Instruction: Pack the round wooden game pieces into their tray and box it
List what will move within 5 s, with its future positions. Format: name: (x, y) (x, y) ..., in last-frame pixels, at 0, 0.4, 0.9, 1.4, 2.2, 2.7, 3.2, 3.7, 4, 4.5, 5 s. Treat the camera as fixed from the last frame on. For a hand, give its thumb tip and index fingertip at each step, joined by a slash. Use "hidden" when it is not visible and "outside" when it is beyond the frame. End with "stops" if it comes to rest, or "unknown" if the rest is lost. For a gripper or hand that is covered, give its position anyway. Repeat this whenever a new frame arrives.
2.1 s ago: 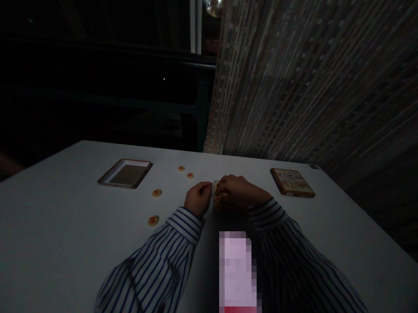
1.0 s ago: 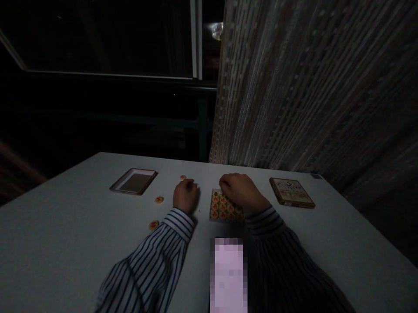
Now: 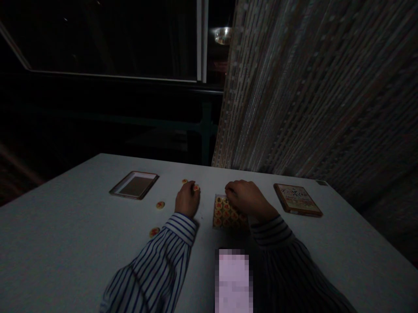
round wooden game piece: (196, 188) (198, 187) (203, 189) (215, 194) (217, 194) (218, 193) (218, 194) (222, 195) stops
left hand: (197, 188)/(196, 182) (201, 189)/(200, 182) (210, 191)/(205, 185) (220, 194)/(217, 189) (215, 192)/(217, 188) (215, 192)/(216, 189) (215, 192)/(216, 191) (211, 191)/(212, 190) stops
right hand: (228, 191)/(227, 192) (229, 190)/(228, 191) (231, 188)/(229, 188) (231, 189)/(230, 188) (221, 195)/(218, 192) (219, 196)/(218, 190) (218, 196)/(218, 193) (224, 199)/(224, 195) (225, 200)/(225, 197) stops

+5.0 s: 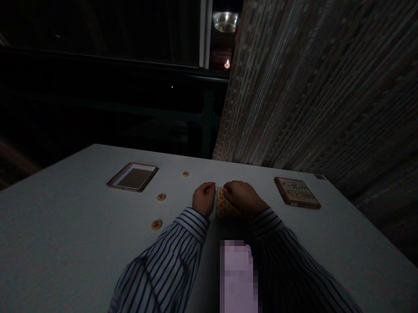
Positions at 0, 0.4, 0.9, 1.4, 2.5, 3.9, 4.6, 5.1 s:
left hand: (214, 186)/(216, 184) (214, 186)/(216, 184) (214, 186)/(216, 184) (214, 186)/(216, 184) (214, 187)/(217, 185) (215, 186)/(216, 185) (214, 183)/(215, 180) (190, 171)/(186, 166)
right hand: (225, 192)/(226, 192) (225, 191)/(224, 192) (224, 191)/(223, 192) (224, 191)/(223, 193) (224, 192)/(223, 193) (229, 171)/(225, 169) stops

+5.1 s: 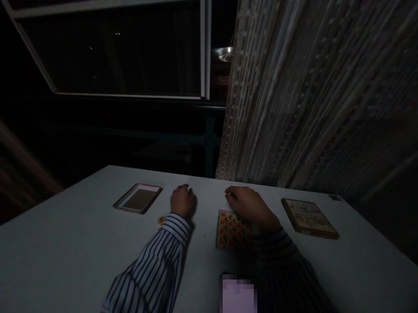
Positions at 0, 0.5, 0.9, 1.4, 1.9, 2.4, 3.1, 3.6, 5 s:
round wooden game piece: (189, 190) hidden hidden hidden (201, 187) (208, 192) (220, 198) (224, 201) (230, 206)
left hand: (191, 192)/(188, 187) (190, 193)/(188, 192) (191, 192)/(188, 190) (193, 190)/(190, 184) (202, 188)/(201, 180) (209, 190)/(208, 181) (221, 198)/(222, 190) (224, 204)/(226, 200) (234, 209)/(234, 203)
right hand: (228, 195)/(225, 194) (228, 198)/(226, 196) (227, 199)/(226, 196) (229, 199)/(227, 195) (228, 199)/(227, 195) (231, 201)/(230, 197) (237, 204)/(235, 199) (240, 201)/(237, 200) (238, 204)/(234, 207)

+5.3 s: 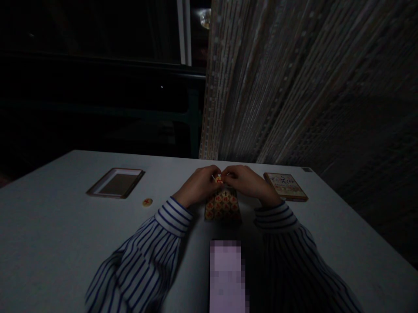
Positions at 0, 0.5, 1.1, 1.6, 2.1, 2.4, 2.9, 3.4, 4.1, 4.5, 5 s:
round wooden game piece: (219, 179) (220, 180) (218, 180) (218, 178) (218, 179) (218, 180) (221, 187) stops
left hand: (223, 184)/(222, 177) (219, 180)/(220, 175) (217, 178)/(220, 177) (216, 177)/(219, 179) (215, 178)/(217, 180) (214, 179)/(216, 181) (210, 185)/(208, 184) (211, 190)/(210, 185) stops
right hand: (225, 177)/(221, 179) (226, 177)/(220, 179) (225, 177)/(218, 177) (220, 179)/(216, 176) (218, 182)/(215, 177) (219, 184)/(216, 180) (223, 191)/(221, 187) stops

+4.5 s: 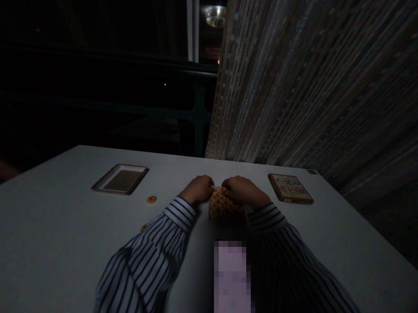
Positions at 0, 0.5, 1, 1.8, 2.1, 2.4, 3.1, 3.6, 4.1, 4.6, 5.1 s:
left hand: (214, 189)/(213, 186) (213, 189)/(214, 186) (213, 189)/(214, 186) (213, 189)/(214, 188) (214, 190)/(214, 189) (213, 190)/(214, 188) (209, 176)/(210, 174) (206, 165)/(207, 164) (191, 170)/(191, 170) (153, 179)/(153, 177) (149, 197)/(150, 192)
right hand: (226, 192)/(225, 189) (226, 192)/(225, 190) (226, 192)/(223, 189) (227, 191)/(223, 189) (228, 193)/(221, 192) (228, 196)/(221, 195) (233, 176)/(231, 178) (234, 173)/(233, 177) (235, 172)/(233, 175) (229, 173)/(228, 177) (212, 181)/(212, 181)

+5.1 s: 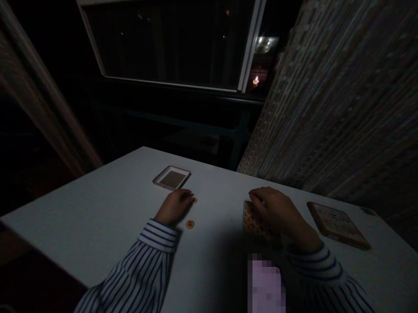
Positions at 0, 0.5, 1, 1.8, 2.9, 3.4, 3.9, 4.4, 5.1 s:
round wooden game piece: (195, 201) (194, 200) (194, 199) (202, 195) (222, 206) (241, 207) (255, 206) (255, 210) (255, 206)
left hand: (194, 197)/(193, 194) (194, 202)/(197, 197) (195, 200)/(198, 196) (204, 198)/(206, 189) (230, 211)/(224, 203) (250, 212)/(242, 204) (264, 207)/(257, 203) (256, 206)/(253, 206) (255, 207)/(252, 205)
right hand: (253, 196)/(250, 196) (218, 202)/(216, 200) (218, 205)/(216, 205) (228, 208)/(225, 205) (258, 207)/(250, 201) (269, 205)/(260, 198) (278, 204)/(268, 196) (269, 207)/(260, 201) (260, 211)/(253, 202)

